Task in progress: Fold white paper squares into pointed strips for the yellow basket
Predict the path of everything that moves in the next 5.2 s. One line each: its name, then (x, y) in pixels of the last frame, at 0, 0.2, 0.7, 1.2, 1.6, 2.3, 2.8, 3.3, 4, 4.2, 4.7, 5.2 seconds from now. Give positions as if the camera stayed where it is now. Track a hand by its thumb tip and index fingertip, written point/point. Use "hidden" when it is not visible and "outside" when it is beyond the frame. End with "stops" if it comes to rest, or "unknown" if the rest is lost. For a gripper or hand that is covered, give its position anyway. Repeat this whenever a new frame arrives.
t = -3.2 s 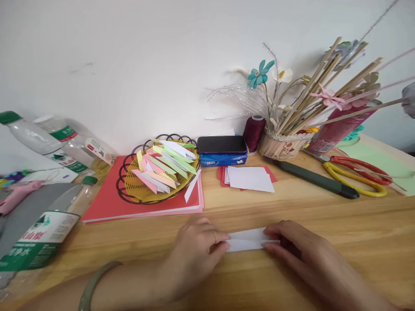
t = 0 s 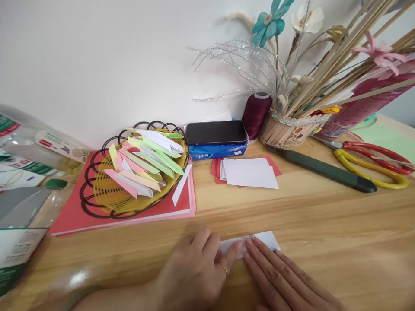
white folding paper: (248, 244) (244, 246) (244, 248) (245, 248) (281, 233) (271, 260) (256, 262) (260, 258) (255, 268) (253, 268) (260, 299) (262, 281)
left hand: (222, 256)/(239, 238) (209, 270)/(221, 246) (215, 283)/(221, 259) (229, 278)/(233, 262) (226, 276)/(232, 266) outside/(241, 264) outside/(242, 279) (246, 297)/(255, 268) (235, 302)/(223, 280) (251, 291)/(242, 255) (248, 279)/(249, 274) (258, 284)/(259, 274)
right hand: (257, 299)/(242, 260) (259, 292)/(244, 259) (282, 297)/(268, 255) (243, 310)/(241, 256) (280, 285)/(284, 234) outside/(245, 261) outside/(283, 263) outside/(285, 265) (315, 306)/(290, 262) (288, 281)/(277, 243) outside/(272, 263) outside/(271, 302)

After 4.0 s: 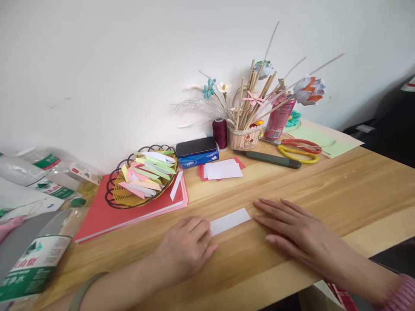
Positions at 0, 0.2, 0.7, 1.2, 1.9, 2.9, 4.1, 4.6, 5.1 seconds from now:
white folding paper: (228, 222) (227, 223) (229, 235) (231, 226) (233, 215) (230, 211) (232, 211) (232, 212) (228, 228)
left hand: (215, 240)/(210, 238) (227, 236)/(220, 218) (220, 223)/(224, 225) (227, 226)/(230, 224) (216, 234)/(221, 232) (218, 238)/(220, 240) (222, 237)/(222, 236) unknown
right hand: (267, 238)/(251, 217) (250, 227)/(242, 206) (249, 245)/(235, 212) (243, 237)/(240, 241) (235, 237)/(235, 242) (234, 223)/(237, 233) (234, 224)/(238, 232) (246, 229)/(237, 224) (228, 291)/(215, 258)

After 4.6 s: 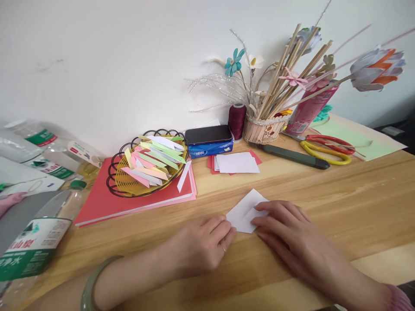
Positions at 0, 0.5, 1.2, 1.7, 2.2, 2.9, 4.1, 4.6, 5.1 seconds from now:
white folding paper: (248, 213) (244, 231) (249, 255) (245, 255) (244, 255) (246, 255) (245, 256) (243, 236) (243, 221)
right hand: (264, 233)/(253, 226) (245, 305)/(229, 263) (245, 221)/(243, 226) (249, 231)/(237, 229) (251, 234)/(237, 231) (249, 228)/(237, 228) (270, 248)/(250, 236) (265, 262)/(248, 257) (253, 242)/(250, 249)

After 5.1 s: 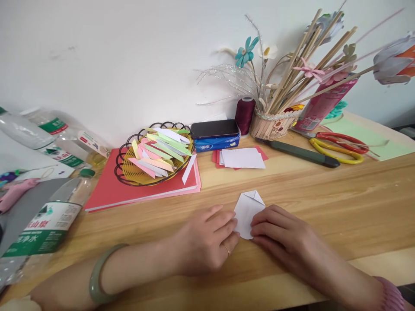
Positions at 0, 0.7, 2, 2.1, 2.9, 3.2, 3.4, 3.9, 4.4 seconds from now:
white folding paper: (247, 214) (244, 213) (249, 215) (247, 224) (250, 256) (249, 252) (250, 251) (248, 253) (247, 253)
left hand: (236, 240)/(237, 236) (234, 241)/(232, 248) (238, 231)/(231, 230) (232, 224)/(229, 224) (236, 229)/(240, 225) (234, 229)/(239, 224) (234, 230)/(237, 225) (236, 231)/(240, 225) (237, 233)/(239, 226)
right hand: (256, 235)/(253, 242) (252, 222)/(257, 232) (264, 239)/(249, 232) (253, 275)/(239, 242) (258, 223)/(262, 228) (255, 217)/(256, 224) (253, 219)/(250, 224) (257, 230)/(250, 231) (260, 236)/(247, 233)

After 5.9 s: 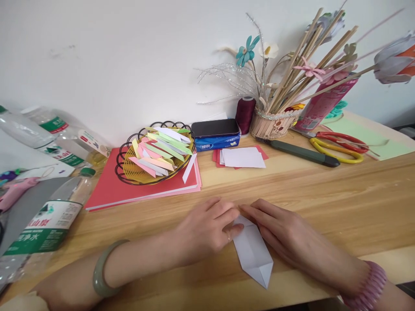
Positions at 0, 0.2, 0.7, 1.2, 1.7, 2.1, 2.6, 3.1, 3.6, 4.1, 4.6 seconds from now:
white folding paper: (252, 249) (251, 249) (250, 252) (242, 220) (241, 215) (241, 213) (240, 213) (244, 212) (243, 211) (243, 212) (247, 212)
left hand: (240, 230)/(239, 225) (235, 230)/(241, 226) (233, 230)/(244, 229) (240, 239)/(239, 226) (231, 222)/(228, 223) (231, 227)/(223, 222) (233, 226)/(227, 224) (237, 226)/(232, 221) (231, 217)/(231, 222) (230, 217)/(229, 222) (228, 217)/(235, 216)
right hand: (257, 225)/(236, 213) (261, 232)/(242, 222) (279, 243)/(260, 238) (266, 230)/(254, 224) (262, 223)/(256, 227) (260, 219)/(261, 229) (259, 217)/(261, 228) (263, 213)/(266, 224) (262, 212)/(266, 223) (261, 211)/(269, 220) (264, 215)/(265, 216)

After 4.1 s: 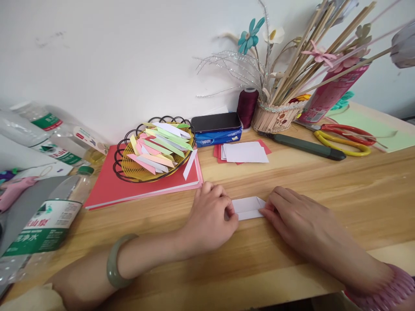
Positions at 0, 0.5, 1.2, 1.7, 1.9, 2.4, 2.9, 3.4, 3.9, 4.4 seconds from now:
white folding paper: (246, 208) (250, 208) (251, 208) (250, 208) (252, 212) (236, 225) (247, 209) (246, 206) (244, 202) (243, 203)
left hand: (232, 213)/(232, 219) (231, 214)/(238, 212) (240, 224)/(244, 220) (230, 223)/(231, 220) (227, 212)/(231, 205) (236, 219)/(238, 203) (238, 218)/(235, 213) (233, 209)/(232, 212) (231, 206)/(230, 209) (231, 204)/(229, 210)
right hand: (265, 207)/(272, 216) (268, 211)/(269, 213) (290, 242)/(264, 220) (300, 243)/(272, 220) (286, 266)/(261, 238) (263, 227)/(242, 210) (272, 218)/(261, 214) (268, 215)/(257, 211) (260, 202)/(261, 209) (260, 200)/(264, 208)

